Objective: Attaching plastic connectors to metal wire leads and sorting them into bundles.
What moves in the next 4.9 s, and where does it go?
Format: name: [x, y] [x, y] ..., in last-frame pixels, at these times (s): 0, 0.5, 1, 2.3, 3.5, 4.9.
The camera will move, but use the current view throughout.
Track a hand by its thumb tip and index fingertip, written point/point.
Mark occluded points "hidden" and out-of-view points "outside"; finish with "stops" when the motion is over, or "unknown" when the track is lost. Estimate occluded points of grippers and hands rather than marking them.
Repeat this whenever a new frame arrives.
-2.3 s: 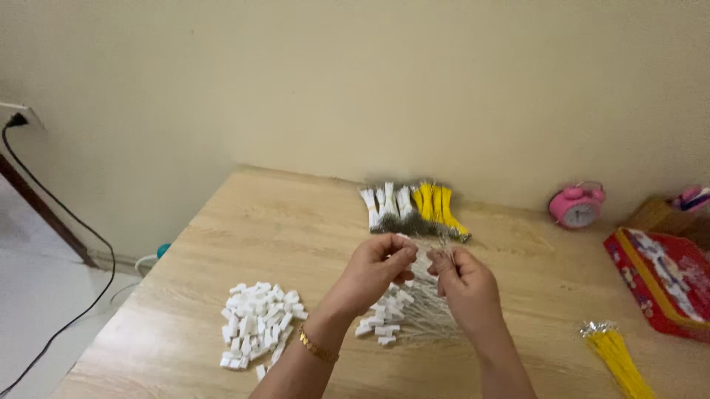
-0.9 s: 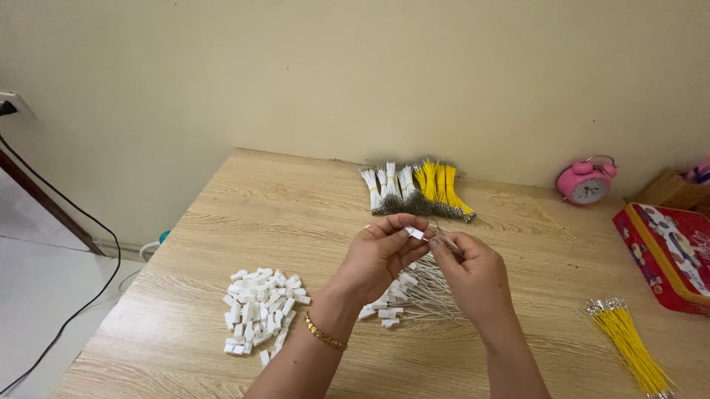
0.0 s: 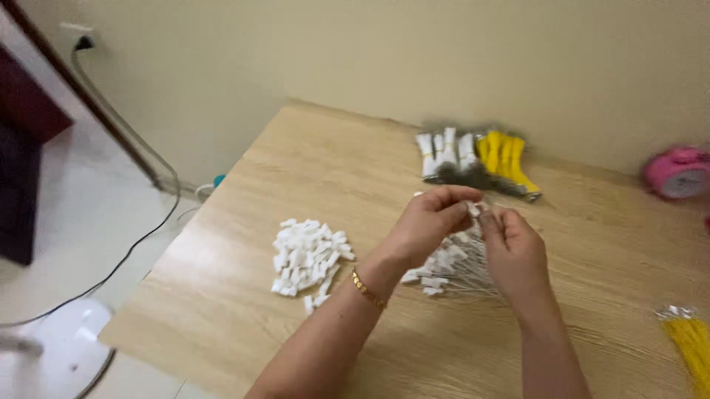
pile of white plastic connectors: [308, 258] [311, 264] [318, 253] [337, 200] stops
handful of white wire leads: [488, 216] [496, 215] [529, 202] [501, 208] [507, 221] [493, 223]
white plastic connector: hidden hidden hidden [410, 201] [468, 210] [468, 216]
left hand: [459, 205]/[470, 195] [345, 230]/[335, 229] [329, 323]/[309, 241] [407, 208]/[406, 201] [455, 201]/[474, 203] [456, 202]/[465, 211]
right hand: [485, 217]/[484, 230] [488, 213]/[486, 223] [516, 200]/[507, 206] [489, 212]/[484, 231] [492, 220]/[491, 220] [484, 227]/[490, 222]

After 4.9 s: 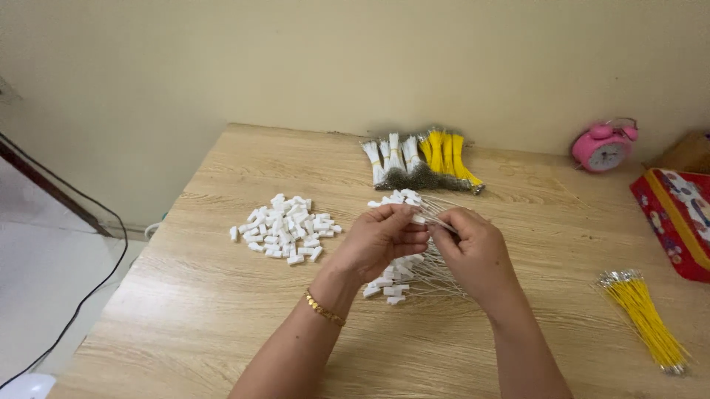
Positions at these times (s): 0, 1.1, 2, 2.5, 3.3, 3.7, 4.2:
handful of white wire leads: [442, 223] [455, 215] [450, 222] [445, 219] [446, 218] [438, 221] [429, 223]
left hand: [406, 208]/[416, 215] [352, 205]/[347, 201] [395, 201]/[404, 204] [396, 199]/[404, 208] [397, 199]/[407, 212] [406, 206]/[409, 216] [366, 226]/[358, 214]
right hand: [434, 228]/[439, 223] [442, 219]/[442, 222] [435, 221]/[430, 218] [432, 222]/[430, 219] [433, 220]/[431, 217] [429, 224]/[435, 221] [425, 229]/[430, 234]

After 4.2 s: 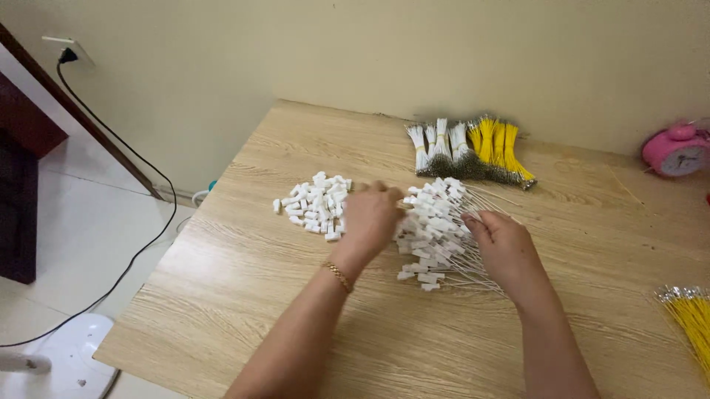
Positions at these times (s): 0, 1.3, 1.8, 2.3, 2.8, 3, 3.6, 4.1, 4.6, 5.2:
handful of white wire leads: [473, 216] [499, 209] [487, 213] [478, 214] [473, 220] [477, 218] [481, 215] [468, 211] [487, 211] [497, 215]
white plastic connector: hidden hidden hidden hidden hidden hidden [423, 204] [449, 210] [458, 211] [456, 204]
left hand: [405, 213]/[398, 200] [451, 207]/[454, 197] [449, 204]/[458, 199] [450, 206]/[456, 202] [396, 219]/[390, 201] [369, 209]/[365, 210] [420, 199]/[425, 194] [452, 209]/[455, 212] [456, 216]/[462, 205] [448, 203]/[466, 196]
right hand: [467, 221]/[472, 227] [480, 214]/[478, 213] [474, 217]/[478, 210] [469, 220]/[474, 215] [469, 225]/[465, 225] [475, 220]/[469, 220] [464, 217]/[461, 210] [466, 220]/[468, 218] [478, 215]/[473, 218] [482, 217]/[486, 215]

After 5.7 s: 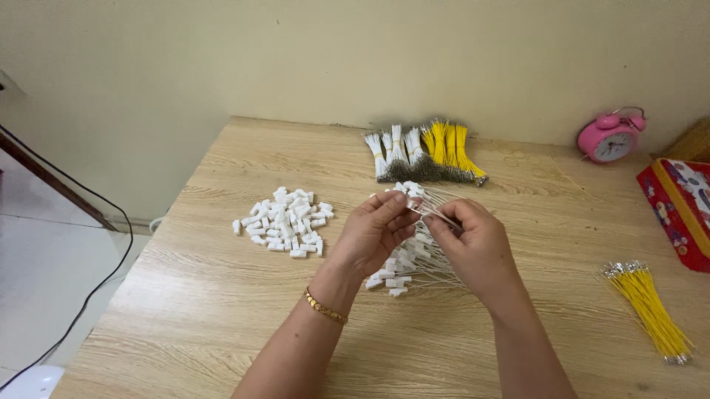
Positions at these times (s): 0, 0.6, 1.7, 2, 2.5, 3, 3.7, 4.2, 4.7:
white plastic connector: hidden hidden hidden hidden [404, 202] [409, 203] [416, 209] [417, 214] hidden
left hand: [397, 198]/[402, 197] [409, 206]/[407, 202] [322, 218]/[327, 208] [329, 218]/[334, 213] [396, 199]/[403, 190] [398, 196]/[403, 203] [406, 202]/[407, 209] [404, 202]/[404, 209] [332, 231]/[329, 225]

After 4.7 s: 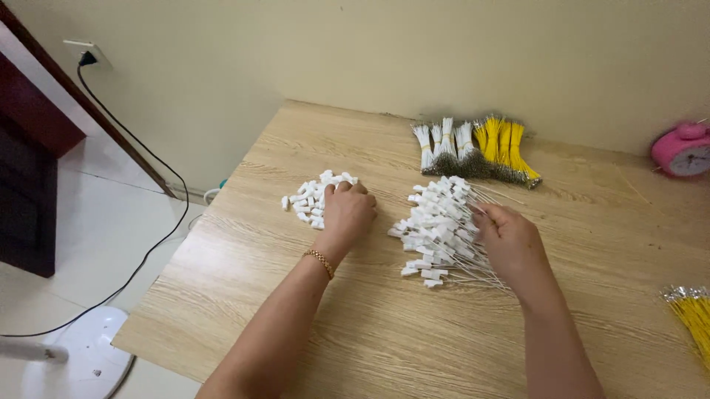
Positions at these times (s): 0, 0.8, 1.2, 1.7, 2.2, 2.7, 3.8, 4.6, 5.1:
handful of white wire leads: [480, 211] [467, 215] [473, 212] [477, 216] [472, 217] [468, 224] [461, 217] [456, 221] [457, 222]
white plastic connector: hidden hidden hidden hidden hidden hidden [420, 205] [443, 213] [446, 215]
left hand: [371, 215]/[368, 209] [442, 207]/[444, 209] [444, 208]/[447, 212] [427, 196]/[441, 198] [427, 197]/[440, 200] [435, 206]/[443, 209] [417, 203]/[421, 194] [432, 206]/[436, 198] [436, 208]/[437, 202]
right hand: [473, 212]/[469, 205] [462, 218]/[462, 218] [465, 213]/[463, 213] [466, 215]/[465, 219] [462, 219]/[461, 222] [462, 224]/[466, 225] [456, 221]/[456, 221] stops

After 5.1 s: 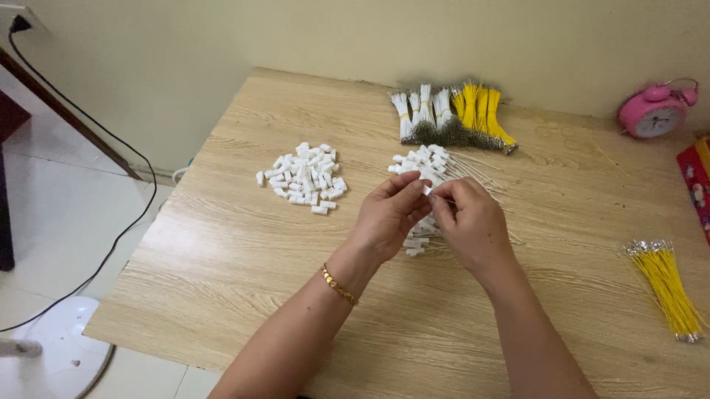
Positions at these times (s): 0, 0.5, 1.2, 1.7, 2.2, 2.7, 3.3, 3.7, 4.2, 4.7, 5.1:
pile of white plastic connectors: [303, 176] [303, 176] [303, 176] [306, 175] [290, 182] [281, 175] [298, 166] stops
handful of yellow wire leads: hidden hidden [646, 257] [651, 268] [692, 254] outside [566, 227] [497, 229] [478, 227] [475, 226] [465, 229]
white connector with wire lead: hidden hidden hidden hidden hidden hidden hidden hidden hidden [426, 212] [418, 223]
left hand: [416, 183]/[417, 177] [386, 199]/[390, 178] [324, 215]/[321, 215] [324, 211]/[326, 206] [343, 200]/[347, 183] [337, 180]/[334, 162] [425, 216]/[427, 199] [423, 214]/[426, 197] [430, 215]/[429, 199] [421, 214]/[423, 207] [408, 222]/[416, 217]
right hand: [433, 198]/[438, 195] [439, 198]/[441, 196] [643, 236]/[669, 232] [653, 266]/[673, 273] [687, 256]/[696, 263] outside [547, 228]/[551, 231] [480, 229]/[478, 230] [460, 227]/[459, 224] [457, 229]/[463, 224] [448, 235]/[454, 225]

